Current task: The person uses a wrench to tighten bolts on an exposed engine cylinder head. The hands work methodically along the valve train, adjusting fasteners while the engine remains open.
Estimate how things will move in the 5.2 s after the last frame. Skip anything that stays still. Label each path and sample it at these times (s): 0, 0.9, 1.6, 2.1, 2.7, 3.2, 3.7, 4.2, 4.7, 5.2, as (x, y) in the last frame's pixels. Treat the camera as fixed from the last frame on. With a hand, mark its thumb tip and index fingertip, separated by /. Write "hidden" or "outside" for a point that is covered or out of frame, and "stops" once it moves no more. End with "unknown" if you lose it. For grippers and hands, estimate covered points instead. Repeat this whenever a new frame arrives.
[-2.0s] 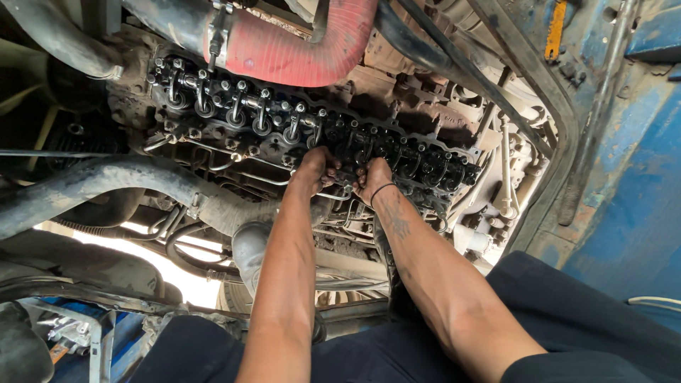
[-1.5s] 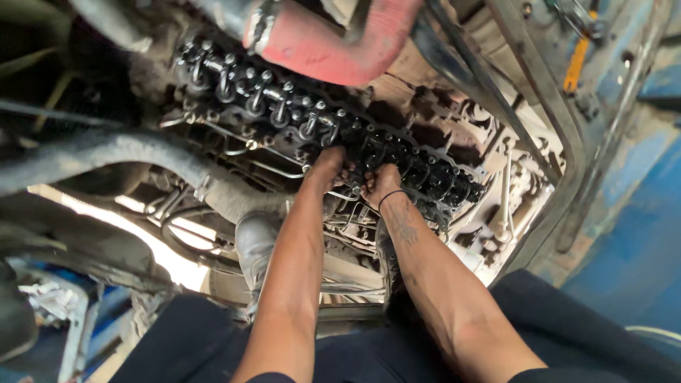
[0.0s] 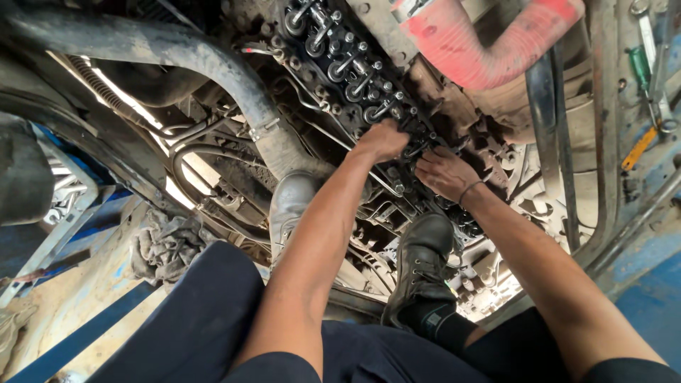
flat steel feeler gauge: (648, 43) (648, 43) (648, 43) (648, 43) (604, 74) (525, 136) (448, 197) (439, 188) stops
left hand: (404, 137)/(393, 130) (398, 127)/(392, 130) (400, 130)/(400, 134) (426, 126)/(417, 139) (392, 138)/(385, 134) (394, 147)/(388, 141) (396, 158)/(387, 156) (407, 145)/(401, 142) stops
right hand: (428, 174)/(426, 172) (420, 154)/(406, 145) (407, 155)/(398, 149) (575, 100)/(599, 73) (634, 84)/(656, 79) outside (469, 215)/(472, 201) (459, 205)/(462, 197) (457, 202)/(461, 196) (453, 201)/(458, 198)

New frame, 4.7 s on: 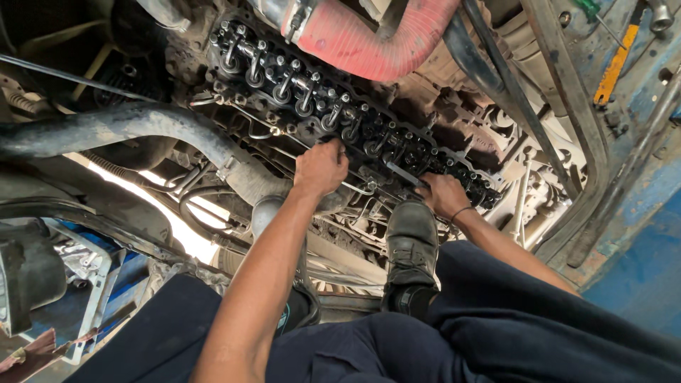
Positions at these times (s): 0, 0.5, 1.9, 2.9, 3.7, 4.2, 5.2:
flat steel feeler gauge: (405, 176) (406, 174) (404, 172) (408, 178) (407, 176) (405, 181) (391, 166)
left hand: (342, 154)/(338, 151) (342, 156)/(339, 151) (348, 162)/(346, 161) (396, 161)/(396, 151) (403, 156)/(396, 155) (395, 166)/(391, 159) (358, 155)/(355, 152)
right hand: (418, 188)/(422, 180) (414, 187)/(421, 183) (409, 185)/(424, 184) (414, 187)/(424, 185) (413, 189)/(422, 186) (418, 194)/(423, 189) (401, 185)/(410, 179)

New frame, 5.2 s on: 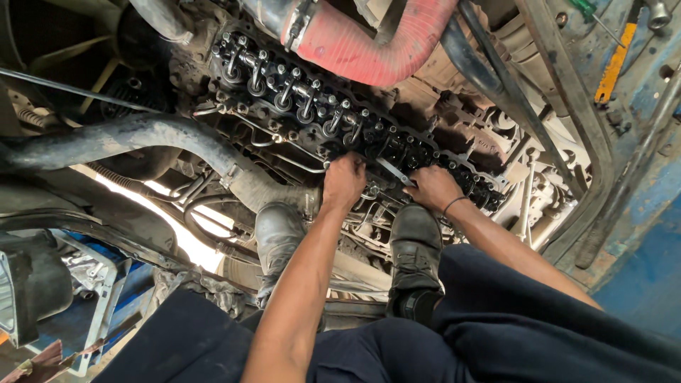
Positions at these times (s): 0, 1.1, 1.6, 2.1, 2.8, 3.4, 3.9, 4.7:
left hand: (362, 164)/(359, 160) (383, 164)/(366, 162) (384, 165)/(371, 168) (382, 167)/(373, 169) (385, 162)/(375, 169) (377, 163)/(372, 164) (398, 191)/(391, 185) (407, 193)/(402, 191)
right hand: (406, 191)/(415, 185) (403, 192)/(411, 184) (405, 193)/(409, 182) (406, 193)/(409, 183) (406, 191)/(413, 185) (407, 192)/(413, 184) (405, 195)/(409, 182) (421, 196)/(424, 189)

